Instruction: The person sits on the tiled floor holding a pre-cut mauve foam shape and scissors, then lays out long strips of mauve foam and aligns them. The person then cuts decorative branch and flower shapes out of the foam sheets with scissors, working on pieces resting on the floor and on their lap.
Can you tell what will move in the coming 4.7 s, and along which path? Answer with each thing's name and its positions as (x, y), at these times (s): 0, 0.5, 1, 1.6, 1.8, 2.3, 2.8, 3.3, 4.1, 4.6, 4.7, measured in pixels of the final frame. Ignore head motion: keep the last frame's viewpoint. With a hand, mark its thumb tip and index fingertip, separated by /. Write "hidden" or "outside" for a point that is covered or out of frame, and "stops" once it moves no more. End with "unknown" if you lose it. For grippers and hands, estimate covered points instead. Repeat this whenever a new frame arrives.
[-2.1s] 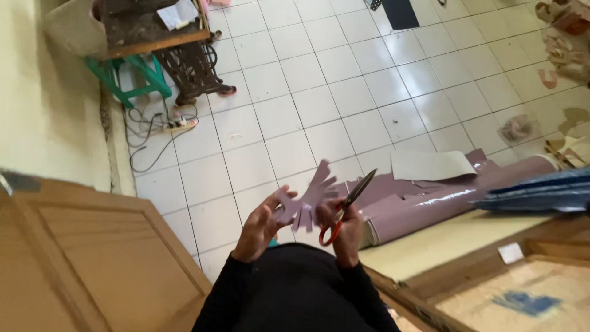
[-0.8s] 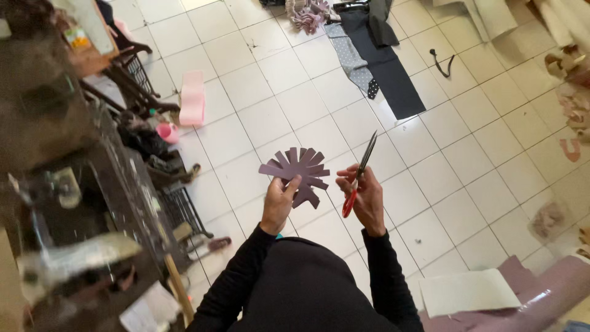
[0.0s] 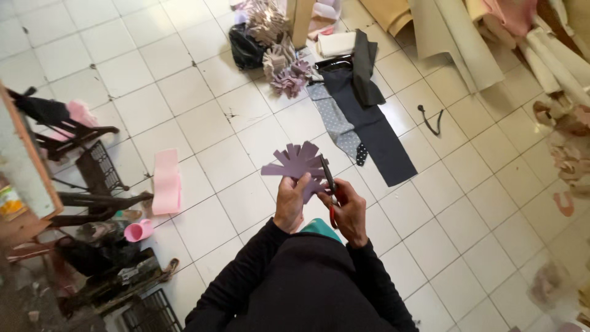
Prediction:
red-handled scissors: (332, 188) (339, 126) (308, 98) (295, 103) (290, 105) (289, 98) (309, 99) (352, 175) outside outside outside
mauve branch-shaped cutout: (298, 167) (307, 74) (285, 52) (264, 26) (261, 32) (259, 31) (276, 31) (332, 110) outside outside outside
left hand: (306, 174)/(312, 167) (317, 108)/(320, 106) (292, 85)/(294, 92) (265, 68)/(263, 64) (257, 74)/(259, 72) (251, 67)/(253, 67) (267, 72)/(269, 71) (312, 130)/(313, 121) outside/(395, 327) outside outside
right hand: (320, 196)/(327, 181) (327, 126)/(337, 115) (297, 100)/(309, 90) (285, 102)/(298, 93) (281, 104)/(292, 98) (277, 95)/(287, 91) (295, 96)/(302, 95) (339, 168)/(348, 168) outside outside outside

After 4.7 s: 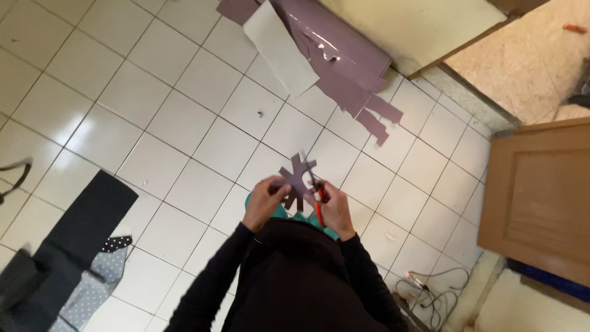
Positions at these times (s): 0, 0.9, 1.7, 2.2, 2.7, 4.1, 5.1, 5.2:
red-handled scissors: (317, 192) (337, 91) (317, 121) stops
mauve branch-shaped cutout: (296, 182) (309, 84) (279, 107) (267, 114) stops
long glossy mauve strip: hidden hidden hidden hidden hidden (197, 144) (200, 166) (200, 166)
long mauve strip with white backing: (279, 50) (279, 50) (277, 60) (272, 54) (269, 57) (214, 152) (210, 167) (210, 167)
short rectangular mauve sheet: hidden hidden hidden hidden hidden (236, 118) (227, 139) (227, 140)
left hand: (288, 187)/(286, 182) (306, 82)/(303, 84) (275, 104)/(263, 97) (256, 79)/(257, 63) (259, 90)/(256, 71) (188, 245)/(183, 244) (223, 167)/(219, 173) (228, 164)/(222, 169)
right hand: (305, 195)/(311, 182) (333, 87)/(339, 84) (298, 77)/(306, 65) (290, 48)/(287, 57) (280, 61)/(276, 66) (209, 84)/(201, 70) (245, 147)/(238, 137) (252, 144)/(241, 133)

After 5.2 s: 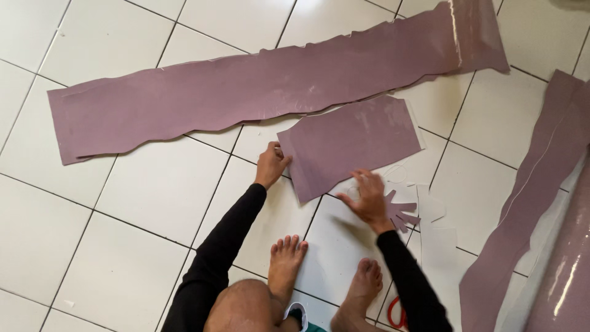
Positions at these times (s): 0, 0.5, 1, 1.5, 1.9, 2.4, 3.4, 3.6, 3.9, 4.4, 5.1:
mauve branch-shaped cutout: (398, 212) (386, 206) (390, 198) (355, 197) (327, 179) (309, 178) (293, 187) (292, 188) (291, 196) (271, 204) (272, 211)
long glossy mauve strip: (272, 85) (272, 85) (272, 85) (272, 85) (272, 85) (279, 84) (339, 99) (339, 99) (344, 101) (350, 100) (351, 100)
short rectangular mauve sheet: (348, 145) (348, 148) (352, 151) (386, 170) stops
left hand: (290, 153)/(279, 144) (287, 157)/(281, 147) (294, 164)/(281, 149) (328, 188)/(340, 190) (306, 167)/(318, 168) (196, 119)/(202, 123) (186, 192)/(155, 192) (200, 190)/(169, 189) (213, 190)/(189, 192) (233, 198)/(231, 193) (243, 201)/(242, 197)
right hand: (337, 193)/(355, 170) (376, 199)/(398, 201) (384, 188)/(397, 179) (352, 179)/(365, 167) (331, 178)/(344, 174) (302, 168)/(315, 171) (295, 177)/(306, 179) (297, 177)/(306, 178) (290, 184)/(307, 187) (277, 197)/(291, 192) (279, 204)/(293, 202)

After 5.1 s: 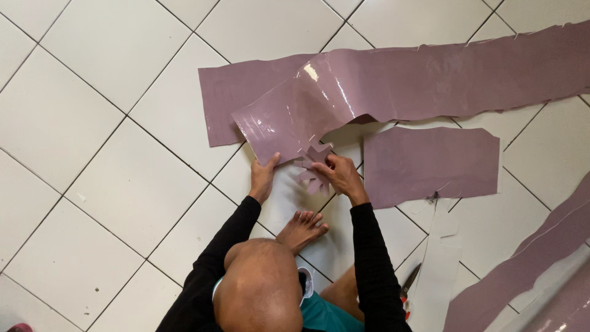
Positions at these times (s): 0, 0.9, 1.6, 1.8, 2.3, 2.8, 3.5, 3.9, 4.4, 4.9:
mauve branch-shaped cutout: (314, 166) (308, 150) (320, 166) (343, 177) (339, 197) (344, 201) stops
long glossy mauve strip: (424, 83) (414, 84) (420, 83) (440, 82) (430, 82) (426, 81) (416, 83) (418, 81) (417, 84) (424, 85)
left hand: (277, 152)/(276, 148) (283, 156)/(281, 151) (283, 153)/(279, 148) (258, 137)/(259, 134) (252, 122)/(254, 120) (253, 120)/(258, 116) (251, 126)/(255, 120) (252, 127)/(255, 121) (253, 128)/(255, 122) (260, 129)/(264, 129)
right hand: (313, 165)/(325, 169) (311, 151)/(322, 161) (320, 161)/(331, 167) (340, 173)/(350, 178) (339, 187)/(348, 185) (329, 165)/(341, 151) (280, 161)/(293, 137) (279, 162)/(292, 139) (279, 163)/(292, 140) (278, 152)/(291, 124)

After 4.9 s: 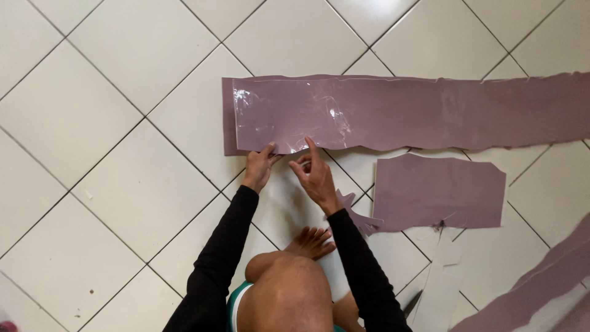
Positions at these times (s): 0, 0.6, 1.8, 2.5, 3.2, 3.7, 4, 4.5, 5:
long glossy mauve strip: (438, 113) (440, 116) (408, 116) (358, 116) (297, 113) (284, 115) (278, 114) (244, 120) (243, 120)
left hand: (273, 140)/(277, 140) (273, 142)/(276, 141) (305, 138)/(308, 140) (281, 139)/(284, 138) (249, 137)/(247, 133) (266, 139)/(269, 136) (278, 136)/(283, 135) (223, 142)/(218, 135) (222, 142)/(218, 140)
right hand: (291, 165)/(305, 138) (317, 157)/(337, 136) (378, 145)/(401, 136) (355, 160)/(377, 142) (342, 156)/(359, 142) (363, 147)/(390, 138) (356, 149)/(375, 138) (355, 152)/(380, 140) (383, 147)/(411, 139)

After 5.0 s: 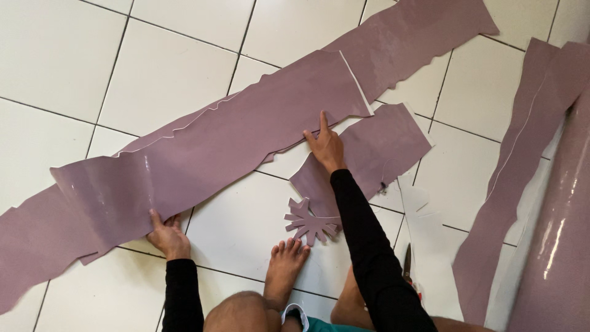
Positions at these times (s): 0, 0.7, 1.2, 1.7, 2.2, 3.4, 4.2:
long glossy mauve strip: (155, 181) (153, 185) (154, 184) (181, 178) (187, 179) (184, 177) (179, 179)
left hand: (150, 211)/(149, 209) (165, 205)/(167, 200) (165, 203)/(166, 197) (262, 264)/(253, 265) outside (297, 330)/outside (293, 330)/outside
right hand: (304, 131)/(325, 110) (302, 130)/(323, 109) (298, 138)/(319, 115) (313, 179)/(326, 165) stops

